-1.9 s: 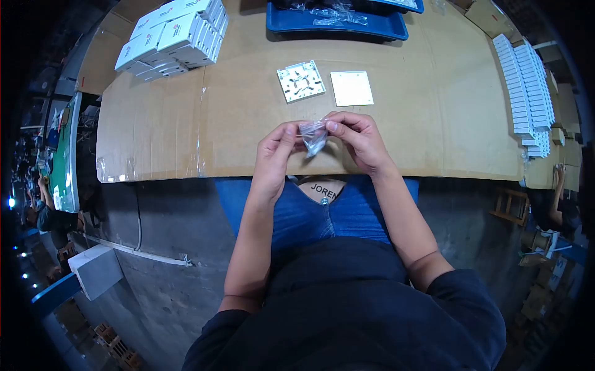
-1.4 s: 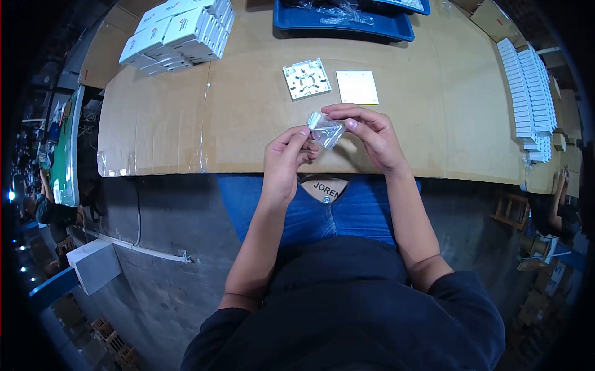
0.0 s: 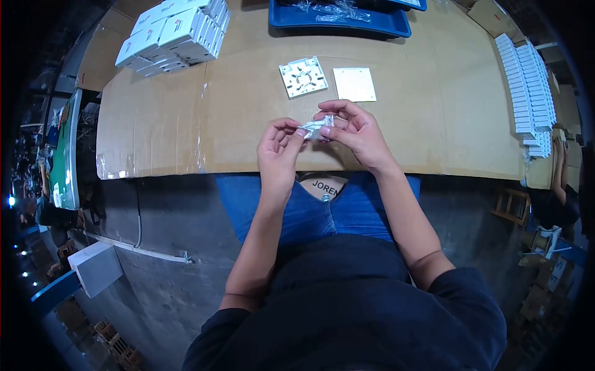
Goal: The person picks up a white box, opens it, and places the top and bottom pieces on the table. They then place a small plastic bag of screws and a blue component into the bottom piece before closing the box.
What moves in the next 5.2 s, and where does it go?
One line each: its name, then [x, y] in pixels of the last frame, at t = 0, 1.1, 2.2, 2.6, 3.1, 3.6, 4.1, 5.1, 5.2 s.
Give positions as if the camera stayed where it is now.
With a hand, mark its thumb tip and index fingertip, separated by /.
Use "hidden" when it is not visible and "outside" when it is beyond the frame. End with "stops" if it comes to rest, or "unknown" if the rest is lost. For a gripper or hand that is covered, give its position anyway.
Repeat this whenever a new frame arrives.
small clear plastic bag of screws: [317, 129] [309, 127] [311, 107] [305, 76] [305, 79] stops
left hand: [300, 131]/[300, 123] [302, 130]/[297, 114] [300, 118]/[300, 106] [297, 79]/[297, 70] [294, 83]/[294, 77] [305, 93]/[299, 85] [304, 97]/[299, 81] [305, 93]/[286, 61] [305, 92]/[286, 60]
right hand: [324, 129]/[320, 106] [322, 125]/[319, 114] [325, 108]/[320, 97] [319, 73]/[315, 66] [320, 80]/[320, 74] [324, 77]/[321, 74] [324, 81]/[323, 78] outside outside

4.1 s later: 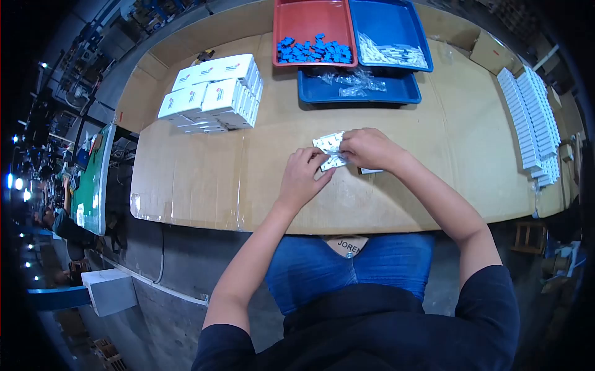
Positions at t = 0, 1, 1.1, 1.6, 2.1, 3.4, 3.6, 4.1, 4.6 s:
white box bottom piece: [332, 152] [330, 148] [331, 148] [335, 150] [339, 156] [324, 165] stops
small blue connector: hidden hidden [292, 32] [361, 86] [419, 128] [325, 156] stops
left hand: [332, 171]/[327, 156] [333, 167]/[316, 139] [333, 167]/[316, 138] [335, 169]/[320, 141] [338, 174]/[321, 143] [331, 181]/[312, 146] [331, 182]/[312, 146] unknown
right hand: [349, 155]/[347, 152] [290, 42]/[295, 38] [289, 35]/[295, 31] [372, 82]/[362, 80] [433, 131]/[416, 121] [324, 161]/[320, 150] [323, 160]/[320, 150] [323, 158]/[321, 152] [324, 165]/[322, 156]

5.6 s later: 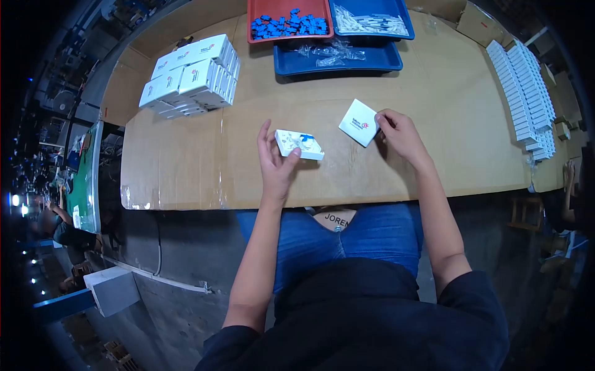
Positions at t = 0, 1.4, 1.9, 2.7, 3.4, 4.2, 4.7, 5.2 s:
small clear plastic bag of screws: [297, 145] [321, 171] [326, 174] [328, 180] [330, 174] [331, 173] [332, 173] [333, 178]
white box bottom piece: [299, 146] [322, 174] [326, 176] [330, 181] [331, 178] [332, 177] [333, 177] [332, 182]
white box lid with logo: [360, 122] [354, 135] [326, 149] [325, 166] [327, 159] [327, 158] [328, 159] [328, 165]
small blue connector: [307, 138] [339, 180] [344, 182] [345, 185] stops
left hand: [297, 147]/[272, 123] [296, 160]/[332, 153] [302, 161]/[330, 154] [303, 164]/[332, 156] [312, 159]/[335, 156] stops
right hand: [377, 120]/[374, 123] [366, 121]/[338, 117] [332, 152]/[316, 143] [324, 170]/[313, 158] [321, 158]/[320, 165] [321, 157]/[324, 168] [320, 158]/[324, 169] [326, 168]/[317, 162]

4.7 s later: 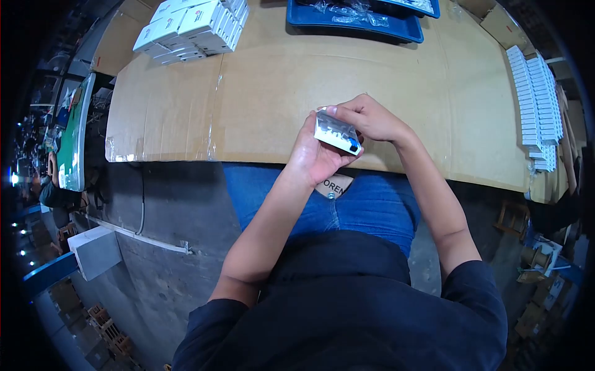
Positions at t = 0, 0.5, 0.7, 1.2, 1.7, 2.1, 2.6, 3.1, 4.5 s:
white box bottom piece: [337, 135] [336, 141] [332, 150] [338, 142] [356, 132] [358, 131] [346, 123] [356, 127] [353, 142]
white box lid with logo: [334, 116] [333, 122] [338, 135] [339, 138] [355, 142] [357, 140] [347, 121] [357, 136] [352, 148]
small blue connector: [354, 145] [354, 148] hidden hidden hidden hidden hidden [337, 131] hidden
left hand: [318, 111]/[347, 113] [318, 114]/[345, 115] [306, 113]/[344, 115] [324, 110]/[346, 114] [355, 135]/[359, 116] [358, 132]/[360, 115] [336, 123]/[330, 109] [356, 145]/[352, 120] [345, 155]/[347, 137]
right hand: [328, 111]/[329, 125] [333, 122]/[323, 116] [339, 146]/[326, 120] [340, 162]/[327, 117] [376, 132]/[366, 115] [375, 132]/[369, 116] [361, 132]/[363, 107] [362, 141]/[364, 117] [355, 157]/[355, 136]

